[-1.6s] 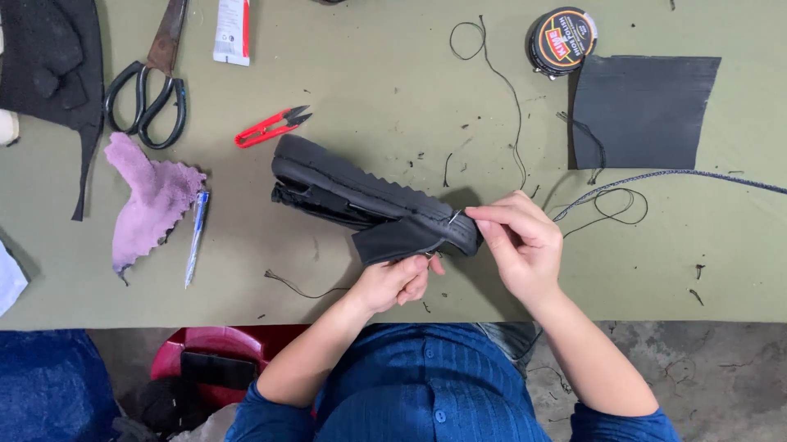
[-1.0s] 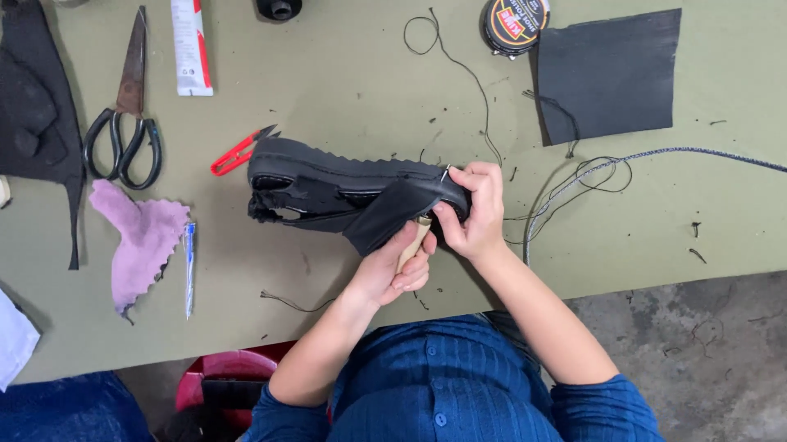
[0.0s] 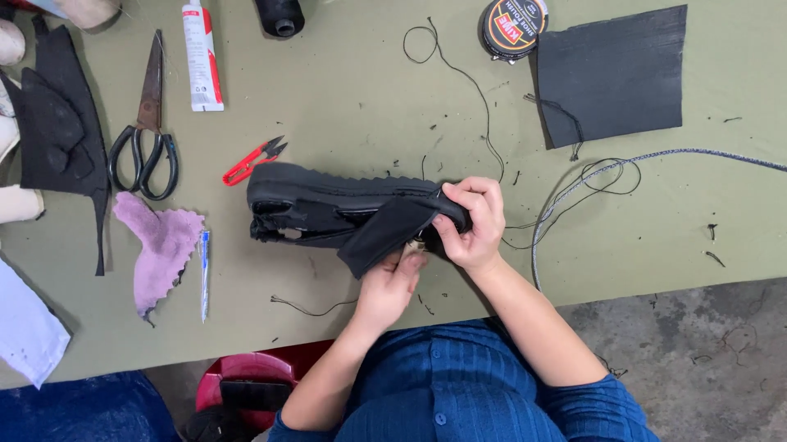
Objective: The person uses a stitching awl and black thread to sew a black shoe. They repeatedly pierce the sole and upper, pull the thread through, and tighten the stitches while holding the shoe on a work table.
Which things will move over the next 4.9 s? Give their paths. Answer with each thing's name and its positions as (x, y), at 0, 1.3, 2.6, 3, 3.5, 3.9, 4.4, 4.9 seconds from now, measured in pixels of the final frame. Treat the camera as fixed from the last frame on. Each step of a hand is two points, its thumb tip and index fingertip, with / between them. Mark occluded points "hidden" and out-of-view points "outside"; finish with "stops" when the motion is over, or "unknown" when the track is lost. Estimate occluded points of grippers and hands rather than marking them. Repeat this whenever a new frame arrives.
black sandal shoe: (357, 214) (377, 204) (363, 207) stops
wooden-handled stitching awl: (414, 248) (413, 262) (372, 273) (392, 288) (388, 274) (390, 276) (395, 285) (386, 280)
left hand: (416, 252)/(420, 272) (411, 269)/(426, 283) (380, 290)/(359, 300) (397, 301)/(377, 308) (397, 286)/(381, 294) (397, 290)/(379, 300) (403, 297)/(383, 302) (394, 294)/(377, 303)
right hand: (434, 215)/(447, 185) (463, 186)/(475, 157) (449, 217)/(433, 207) (445, 221)/(437, 203) (444, 222)/(437, 203) (444, 222)/(437, 203) (434, 224)/(435, 205) (429, 220)/(430, 203)

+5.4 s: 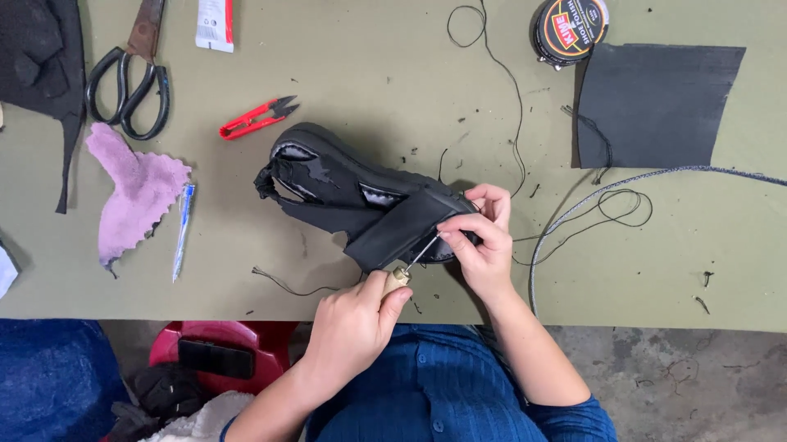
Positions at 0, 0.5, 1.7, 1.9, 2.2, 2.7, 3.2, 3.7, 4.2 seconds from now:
black sandal shoe: (366, 196) (364, 192) (362, 194) (361, 194) (360, 194) (360, 195) (360, 198) (357, 207) (350, 234)
wooden-handled stitching awl: (398, 277) (384, 278) (386, 259) (389, 262) (389, 264) (385, 261) (388, 265) (375, 239) (360, 209)
left hand: (404, 292)/(383, 292) (390, 294)/(363, 303) (391, 273)/(366, 276) (395, 278)/(370, 277) (395, 280)/(376, 274) (391, 276)/(373, 273) (392, 281)/(378, 277) (271, 375)/(268, 342) (356, 218)/(366, 196)
right hand: (444, 227)/(441, 229) (451, 226)/(448, 225) (446, 214)/(448, 212) (445, 217)/(446, 216) (447, 216)/(446, 214) (447, 217)/(445, 215) (447, 217)/(452, 211) (432, 239)/(482, 194) (435, 281)/(449, 236)

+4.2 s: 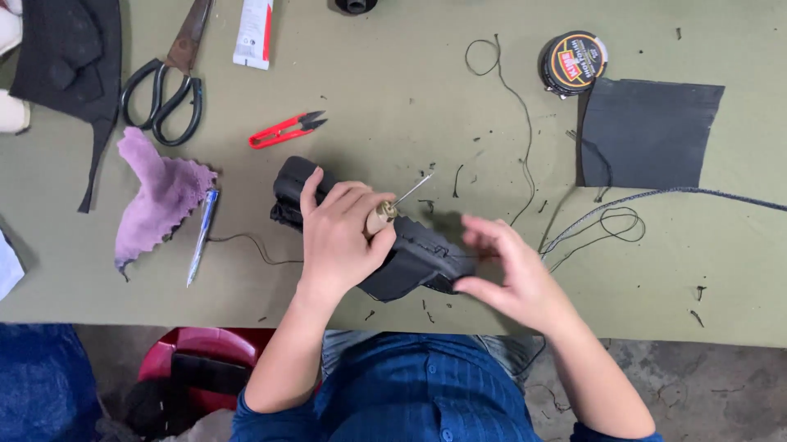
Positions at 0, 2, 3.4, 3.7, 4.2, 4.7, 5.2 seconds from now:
black sandal shoe: (375, 236) (369, 254) (362, 250) (366, 244) (381, 217) (370, 209) (371, 216)
wooden-handled stitching awl: (385, 212) (373, 249) (370, 258) (380, 243) (432, 308) (392, 267) (425, 348)
black sewing thread: (605, 236) hidden (510, 257) (522, 253) (566, 239) (567, 244) (570, 243)
left hand: (381, 220)/(391, 201) (377, 229)/(375, 233) (375, 234)/(373, 236) (387, 229)/(380, 227) (430, 302)/(435, 277) (392, 247)/(388, 232) (432, 319)/(432, 317)

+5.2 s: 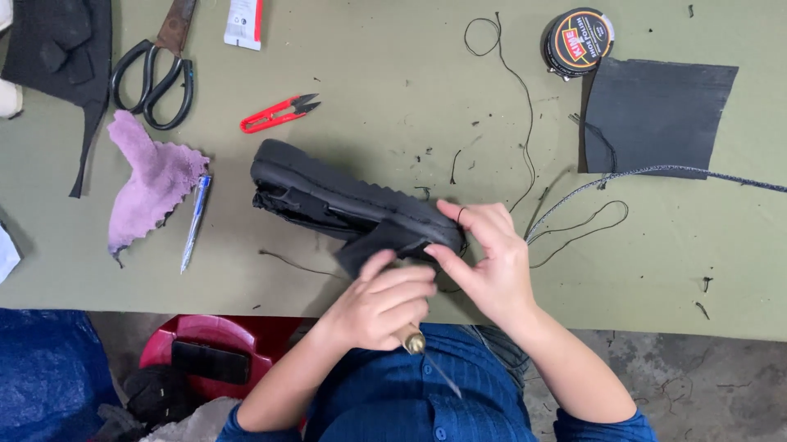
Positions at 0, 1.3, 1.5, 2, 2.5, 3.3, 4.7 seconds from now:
black sandal shoe: (359, 206) (356, 257) (353, 258) (349, 254) (349, 247) (348, 248) (334, 254)
wooden-handled stitching awl: (413, 341) (428, 352) (430, 356) (437, 337) (436, 339) (432, 342) (313, 283)
black sewing thread: (566, 236) (562, 232) (561, 232) (557, 229) (557, 224) (556, 222) (530, 247)
left hand: (421, 312)/(421, 310) (426, 329)/(421, 321) (433, 331)/(430, 327) (428, 320)/(437, 312) (423, 326)/(433, 313) (422, 331)/(430, 319) (333, 271)/(330, 240)
right hand: (429, 246)/(443, 203) (448, 264)/(470, 248) (448, 262)/(467, 256) (440, 254)/(461, 266) (441, 252)/(459, 268) (436, 261)/(456, 279) (416, 272)/(445, 292)

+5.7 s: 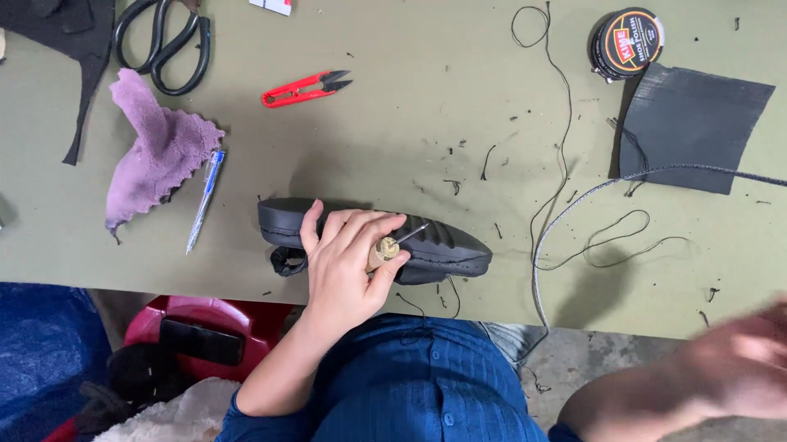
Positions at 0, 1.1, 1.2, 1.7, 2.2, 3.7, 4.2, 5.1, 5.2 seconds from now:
right hand: (784, 358)/(760, 316) (497, 298)/(494, 294) (499, 287)/(496, 288) (497, 267)/(497, 270) (492, 266)/(494, 269) (443, 262)/(456, 220) (463, 275)/(471, 233) (465, 269)/(467, 265) (465, 268)/(466, 265)

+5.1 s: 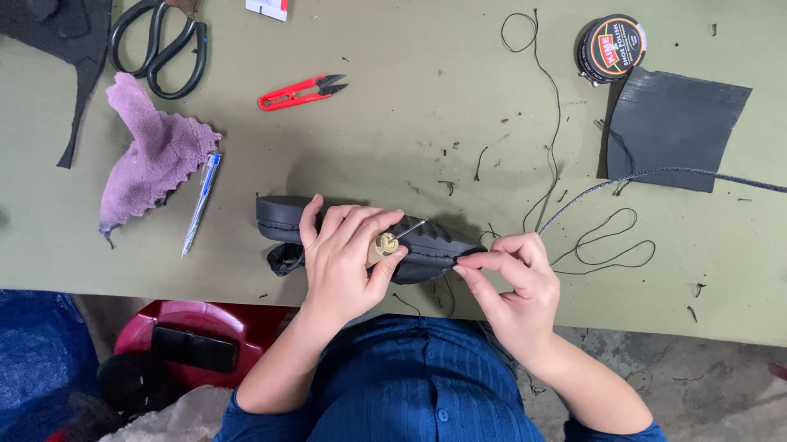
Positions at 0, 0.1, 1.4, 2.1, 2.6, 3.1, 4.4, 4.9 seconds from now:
black sandal shoe: (371, 238) (371, 238) (369, 236) (386, 232) (385, 228) (388, 227) (405, 229) (403, 227)
black sewing thread: (580, 253) (581, 253) (578, 251) (597, 248) (597, 244) (596, 243) (611, 245) (610, 248)
left hand: (407, 248)/(400, 216) (408, 247)/(400, 214) (405, 241)/(401, 214) (416, 245)/(412, 212) (414, 243)/(412, 211) (414, 246)/(411, 211) (428, 242)/(416, 213) (424, 261)/(418, 201)
right hand: (461, 264)/(463, 260) (461, 263)/(462, 260) (469, 289)/(470, 284) (507, 268)/(488, 269) (513, 265)/(491, 269) (498, 263)/(488, 267) (497, 257)/(487, 260) (480, 258)/(477, 256)

